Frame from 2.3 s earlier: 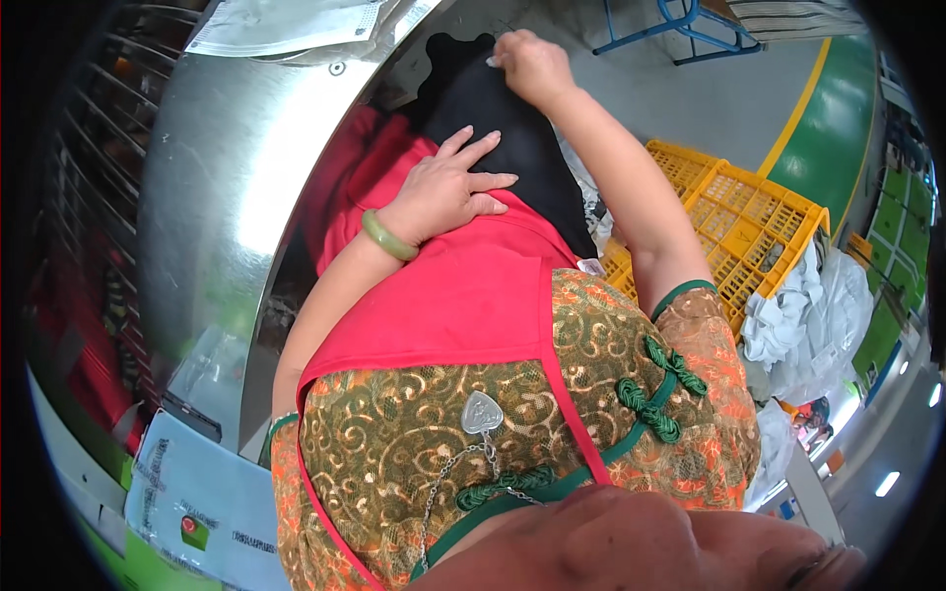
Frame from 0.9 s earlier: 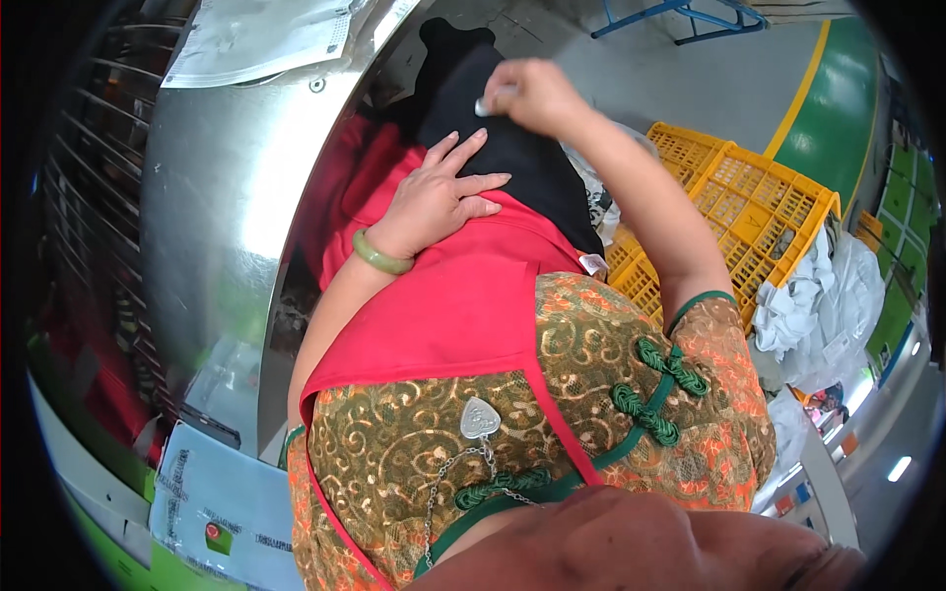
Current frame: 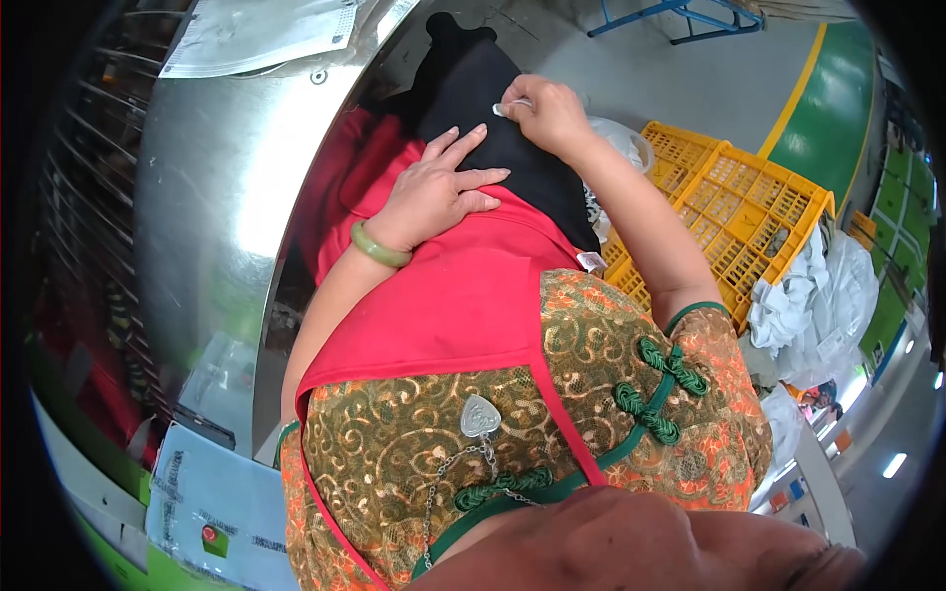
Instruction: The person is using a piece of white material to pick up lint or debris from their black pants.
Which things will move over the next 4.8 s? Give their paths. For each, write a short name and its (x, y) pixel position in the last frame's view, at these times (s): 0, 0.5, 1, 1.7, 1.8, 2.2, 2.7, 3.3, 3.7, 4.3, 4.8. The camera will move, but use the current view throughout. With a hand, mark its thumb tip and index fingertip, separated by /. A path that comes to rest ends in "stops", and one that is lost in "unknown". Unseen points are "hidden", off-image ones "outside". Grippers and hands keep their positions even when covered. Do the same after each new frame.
small white cloth wad: (501, 108) (522, 87) (526, 89) (511, 103) (506, 107) (499, 111) (498, 103) (479, 111) (483, 134) (497, 115) (492, 129)
right hand: (506, 107)/(512, 103) (521, 87)/(527, 85) (525, 86)/(534, 84) (521, 114)/(523, 100) (516, 128)/(516, 110) (509, 122)/(506, 110) (509, 117)/(507, 112) (482, 106)/(485, 97) (485, 135)/(490, 128) (497, 118)/(500, 116) (492, 133)/(496, 126)

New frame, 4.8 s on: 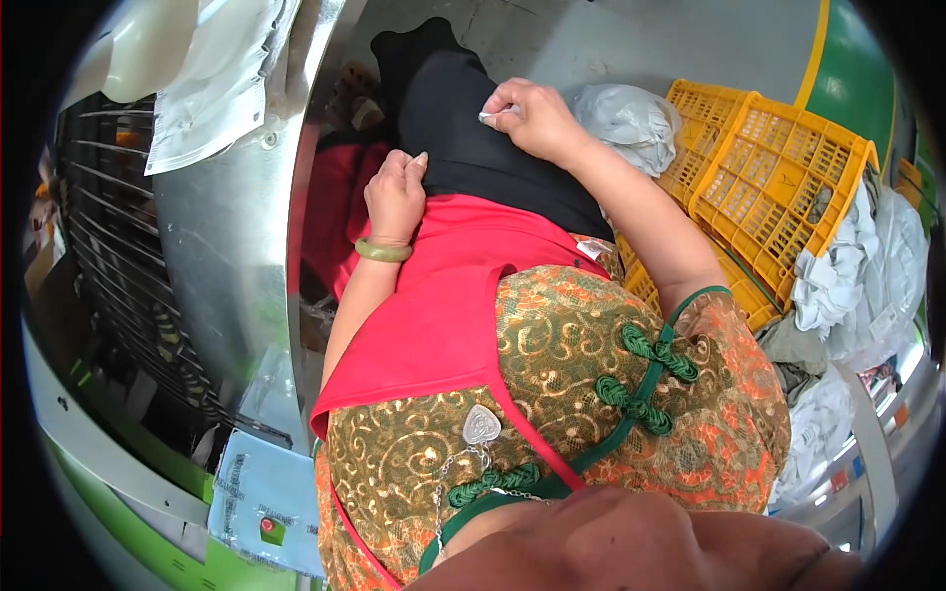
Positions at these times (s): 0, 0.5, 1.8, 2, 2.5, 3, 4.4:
small white cloth wad: (489, 115) (498, 118) (490, 119) (518, 85) (461, 87) outside hidden
left hand: (423, 155)/(411, 173) (418, 160)/(407, 175) (430, 153)/(420, 163) (430, 156)/(420, 167) (432, 155)/(421, 165) (428, 152)/(423, 155) (466, 166)/(442, 154)
right hand: (490, 119)/(494, 111) (501, 121)/(503, 114) (497, 119)/(500, 114) (517, 85)/(517, 82) (468, 89)/(469, 78) outside unknown

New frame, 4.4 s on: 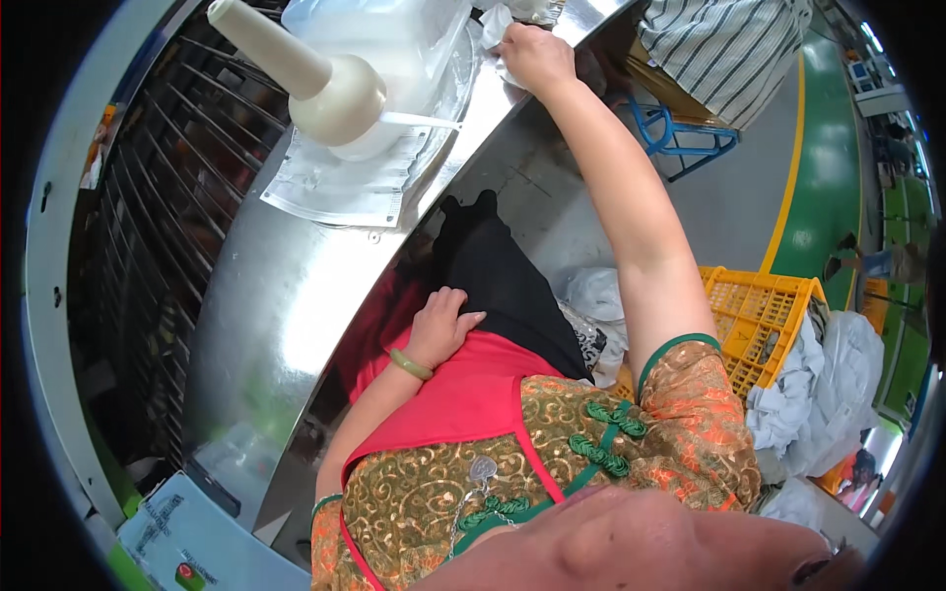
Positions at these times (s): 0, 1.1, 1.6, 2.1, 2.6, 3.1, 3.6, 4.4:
larger white cloth scrap: (495, 25) (514, 87) (636, 208) (562, 254) (550, 230) (552, 259) (551, 278) (561, 286)
small white cloth scrap: hidden hidden hidden (497, 297) (523, 352) stops
left hand: (480, 317)/(463, 304) outside (601, 145)/(637, 95) (479, 297)/(479, 288) (507, 362)/(515, 354) (515, 361)/(521, 357) stops
right hand: (493, 45)/(504, 41) (508, 69)/(510, 71) (645, 198)/(637, 183) (573, 265)/(567, 245) (546, 213)/(553, 210) (542, 294)/(547, 285) (545, 297)/(546, 284) (562, 304)/(562, 293)

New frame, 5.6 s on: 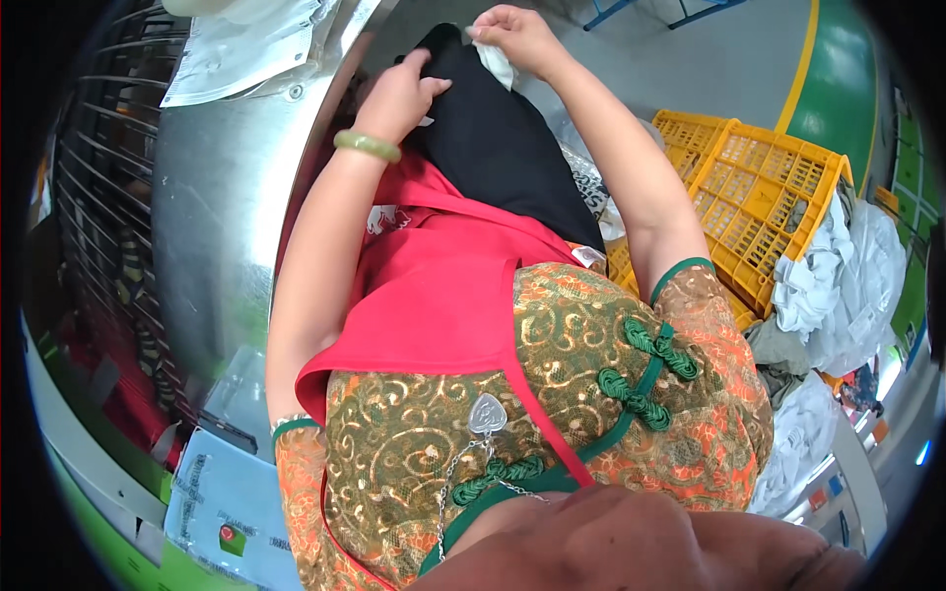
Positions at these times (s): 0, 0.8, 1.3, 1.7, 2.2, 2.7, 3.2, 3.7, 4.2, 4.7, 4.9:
larger white cloth scrap: (494, 61) (574, 150) (551, 198) (528, 80) outside outside outside hidden hidden hidden hidden
small white cloth scrap: (424, 120) hidden hidden hidden (437, 159) (421, 117) (490, 71) (566, 74) (484, 179) (483, 176) (478, 123)
left hand: (440, 72)/(425, 71) (428, 76)/(419, 81) (423, 82)/(421, 80) (435, 86)/(421, 84) (456, 115)/(443, 137) (368, 76)/(440, 85) (504, 170)/(492, 135) (490, 237)/(469, 220) (494, 240)/(484, 206) (502, 237)/(488, 207) (501, 235)/(489, 203)
right hand: (468, 30)/(470, 30) (571, 138)/(571, 133) (570, 225)/(572, 223) (508, 191)/(499, 185) outside (442, 100)/(429, 73) (489, 70)/(486, 64) (565, 79)/(566, 76) (501, 176)/(496, 172) (496, 169)/(496, 162) (497, 120)/(494, 121)

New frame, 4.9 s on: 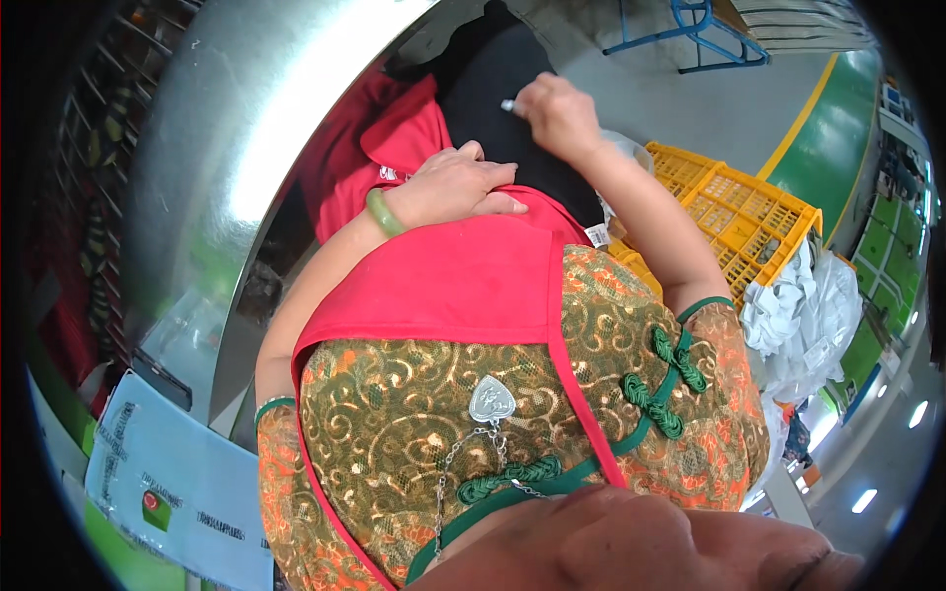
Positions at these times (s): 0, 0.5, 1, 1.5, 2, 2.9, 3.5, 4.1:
larger white cloth scrap: hidden hidden hidden hidden hidden (534, 110) (555, 95) (552, 89)
small white cloth scrap: (510, 105) (533, 93) (519, 146) (604, 53) (645, 33) (557, 145) (566, 148) (568, 138)
right hand: (529, 106)/(526, 107) (546, 93)/(549, 92) (530, 151)/(534, 145) (604, 56)/(604, 56) (650, 28)/(649, 13) (571, 131)/(576, 117) (562, 125)/(562, 107) (560, 121)/(558, 108)

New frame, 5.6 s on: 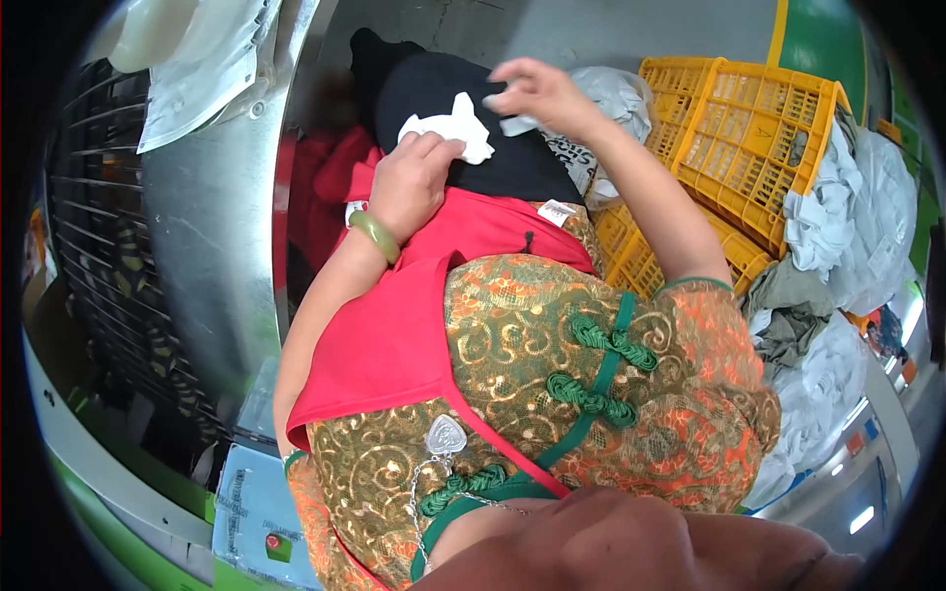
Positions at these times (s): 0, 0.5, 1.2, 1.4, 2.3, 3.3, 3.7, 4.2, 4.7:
larger white cloth scrap: (451, 130) (457, 162) (460, 178) (459, 183) (463, 175) (463, 176) (461, 182) stops
small white cloth scrap: (517, 124) (555, 138) (529, 174) (580, 150) (522, 121) (525, 136) (524, 168) (504, 194) (519, 184)
left hand: (439, 167)/(455, 152) (481, 211)/(489, 189) (488, 216)/(479, 202) (488, 218)/(479, 203) (489, 212)/(482, 201) (487, 216)/(482, 204) stops
right hand: (495, 103)/(491, 86) (559, 128)/(551, 121) (534, 181)/(535, 173) (574, 150)/(572, 140) (516, 118)/(521, 115) (521, 138)/(524, 129) (521, 167)/(517, 157) (509, 195)/(505, 185) (520, 187)/(513, 172)

